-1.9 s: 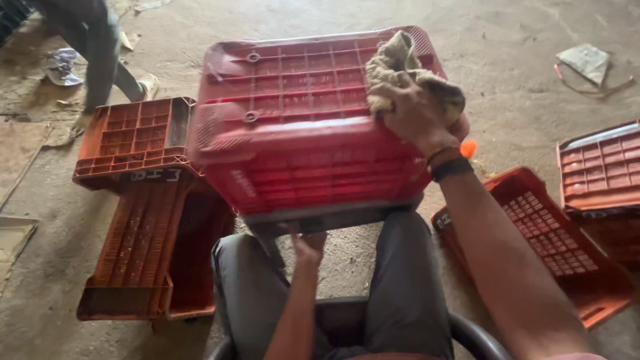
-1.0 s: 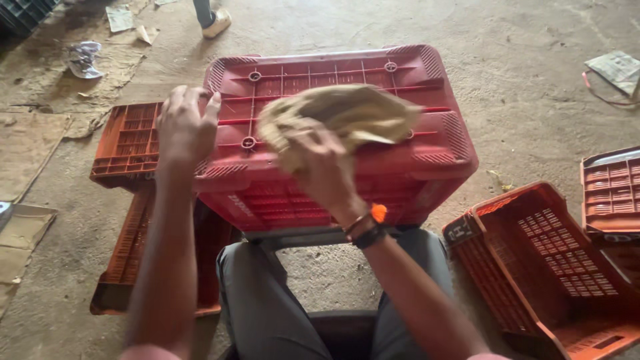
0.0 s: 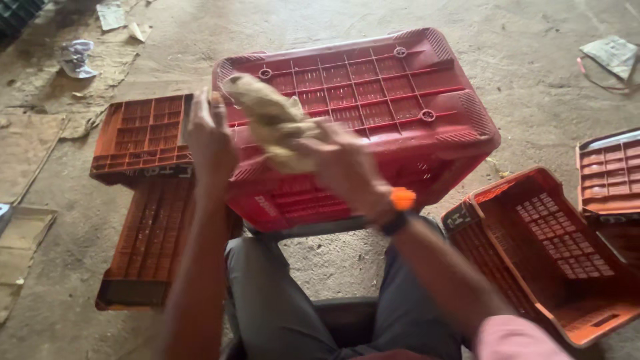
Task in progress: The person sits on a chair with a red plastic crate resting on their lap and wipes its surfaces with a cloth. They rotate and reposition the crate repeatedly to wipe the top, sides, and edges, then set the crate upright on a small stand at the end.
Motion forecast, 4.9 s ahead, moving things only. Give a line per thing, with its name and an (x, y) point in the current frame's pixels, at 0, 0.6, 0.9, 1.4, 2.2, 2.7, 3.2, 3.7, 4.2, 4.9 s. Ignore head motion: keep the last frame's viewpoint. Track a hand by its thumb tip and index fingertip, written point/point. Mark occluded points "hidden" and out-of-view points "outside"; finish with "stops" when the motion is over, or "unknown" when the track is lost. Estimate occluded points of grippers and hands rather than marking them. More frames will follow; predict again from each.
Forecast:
beige cloth: (275, 122) (428, 75) (265, 89) (410, 34) (190, 121) (220, 117) (238, 117) (408, 113) (360, 128) (430, 88)
left hand: (213, 97)/(205, 89) (241, 104)/(223, 101) (210, 115)/(189, 94) (254, 110)/(219, 101) (215, 114)/(179, 106) (233, 128)/(214, 107) (231, 125)/(226, 112) (216, 124)/(225, 120) (234, 121)/(239, 119) (221, 115)/(235, 128)
right hand: (315, 153)/(292, 141) (398, 84)/(412, 71) (230, 141)/(212, 134) (428, 39)/(418, 23) (210, 147)/(207, 140) (224, 130)/(215, 126) (264, 163)/(257, 154) (456, 135)/(442, 95) (314, 138)/(318, 119) (422, 76)/(439, 66)

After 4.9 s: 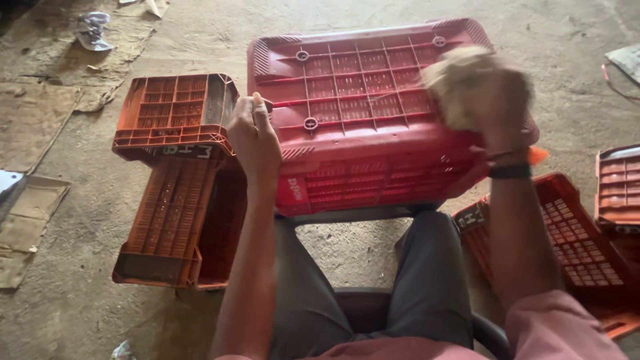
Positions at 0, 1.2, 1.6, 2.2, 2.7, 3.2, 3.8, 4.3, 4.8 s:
red plastic crate: (382, 115) (386, 119) (390, 120) (396, 117) (378, 121) (393, 116) stops
beige cloth: (462, 85) (423, 65) (279, 98) (269, 43) (461, 28) (271, 32) (355, 133) (273, 155) (292, 144)
left hand: (255, 98)/(266, 112) (337, 119)/(304, 90) (268, 93)/(237, 61) (293, 91)/(293, 102) (303, 100)/(291, 102) (238, 101)/(235, 79) (212, 100)/(232, 89) (231, 136)/(265, 119) (226, 133)/(257, 122)
right hand: (455, 72)/(473, 64) (418, 65)/(442, 43) (288, 128)/(280, 114) (255, 43)/(259, 34) (463, 10)/(463, 6) (275, 23)/(279, 28) (369, 151)/(358, 143) (280, 174)/(276, 174) (306, 168)/(306, 154)

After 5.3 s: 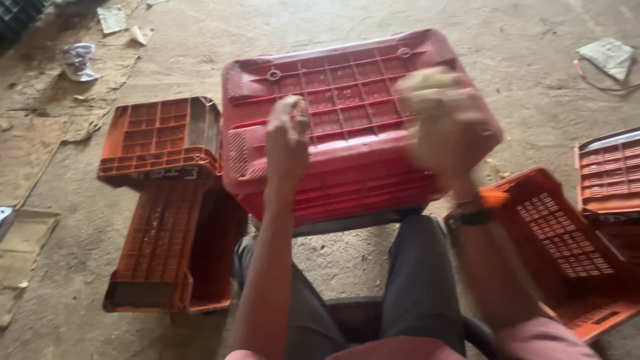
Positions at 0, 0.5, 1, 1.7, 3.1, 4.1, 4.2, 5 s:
red plastic crate: (352, 125) (337, 134) (341, 133) (339, 133) (347, 131) (340, 133) (341, 133) (322, 141)
beige cloth: (430, 105) (463, 122) (418, 42) (372, 54) (461, 62) (414, 33) (413, 37) (449, 117)
left hand: (298, 106)/(296, 99) (305, 136)/(300, 125) (332, 142)/(305, 128) (318, 131)/(306, 118) (314, 106)/(286, 75) (313, 111)/(288, 82) (314, 109)/(285, 81) (296, 105)/(284, 87)
right hand: (405, 114)/(415, 95) (472, 115)/(478, 98) (415, 30)/(420, 23) (363, 52)/(364, 43) (481, 52)/(478, 46) (411, 21)/(417, 11) (419, 29)/(422, 16) (463, 117)/(469, 101)

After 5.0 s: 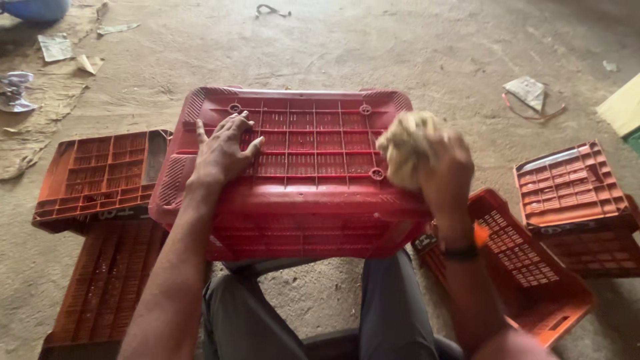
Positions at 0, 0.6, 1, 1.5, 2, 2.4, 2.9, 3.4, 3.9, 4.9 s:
red plastic crate: (292, 173) (291, 168) (304, 161) (310, 163) (314, 161) (316, 161) (323, 161) (327, 160) (319, 164) (332, 161)
beige cloth: (410, 148) (408, 145) (291, 168) (372, 156) (313, 171) (371, 167) (168, 128) (243, 67) (384, 73) (241, 173)
left hand: (264, 139)/(251, 121) (272, 132)/(256, 123) (256, 132)/(251, 111) (218, 140)/(199, 121) (187, 131)/(187, 128) (185, 130)/(189, 133) (130, 138)/(146, 110) (183, 134)/(162, 127) (164, 137)/(167, 131) (164, 158)/(159, 124)
right hand: (422, 148)/(426, 134) (406, 143)/(414, 137) (301, 189)/(299, 163) (362, 164)/(362, 147) (322, 189)/(317, 170) (360, 184)/(368, 160) (169, 142)/(157, 135) (227, 81)/(237, 75) (374, 47)/(379, 48) (267, 206)/(238, 205)

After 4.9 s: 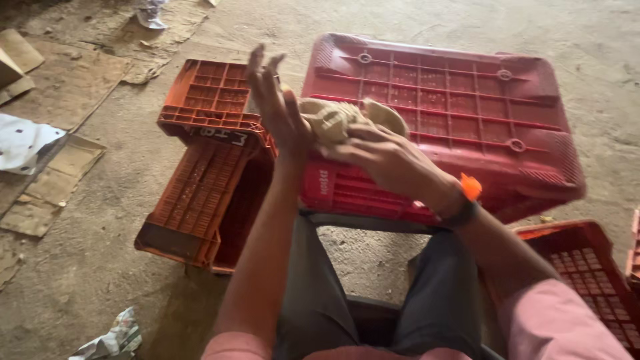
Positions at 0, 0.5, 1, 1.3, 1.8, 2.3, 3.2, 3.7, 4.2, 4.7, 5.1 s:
red plastic crate: (435, 132) (435, 132) (442, 134) (441, 133) (435, 131) (420, 131) (406, 135) (384, 122) (392, 119) (392, 122) (397, 122)
beige cloth: (342, 122) (388, 122) (281, 126) (333, 25) (292, 138) (532, 147) (591, 148) (458, 99) (504, 95) (490, 41) (508, 98)
left hand: (282, 88)/(282, 56) (244, 91)/(280, 89) (284, 149)/(295, 141) (287, 155)/(299, 153) (283, 150)/(296, 146) (266, 146)/(283, 140) (316, 102)/(288, 86) (308, 97)/(288, 81) (347, 118)/(338, 91) (351, 122)/(338, 93) (353, 121)/(339, 94)
right hand: (356, 161)/(331, 151) (384, 151)/(398, 118) (287, 128)/(273, 115) (329, 27)/(320, 22) (314, 161)/(292, 155) (532, 170)/(535, 155) (568, 164)/(612, 144) (451, 114)/(454, 94) (521, 83)/(527, 78) (501, 29)/(508, 15) (514, 99)/(527, 94)

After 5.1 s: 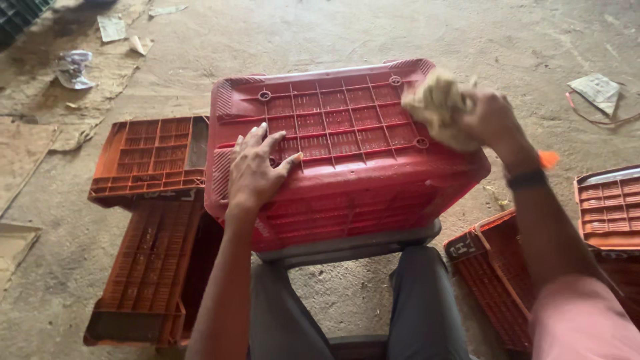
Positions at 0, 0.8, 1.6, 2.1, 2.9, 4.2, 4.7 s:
red plastic crate: (340, 155) (336, 154) (343, 153) (338, 155) (347, 159) (347, 159) (346, 142)
beige cloth: (440, 108) (375, 59) (292, 153) (420, 144) (261, 148) (442, 132) (414, 54)
left hand: (299, 158)/(280, 133) (308, 157)/(282, 137) (216, 143)/(200, 118) (224, 118)/(238, 128) (164, 146)/(191, 120) (242, 122)/(250, 103) (321, 157)/(316, 130)
right hand: (445, 109)/(455, 101) (379, 51)/(383, 48) (311, 180)/(289, 178) (450, 164)/(465, 116) (245, 164)/(253, 117) (442, 139)/(458, 120) (416, 45)/(429, 42)

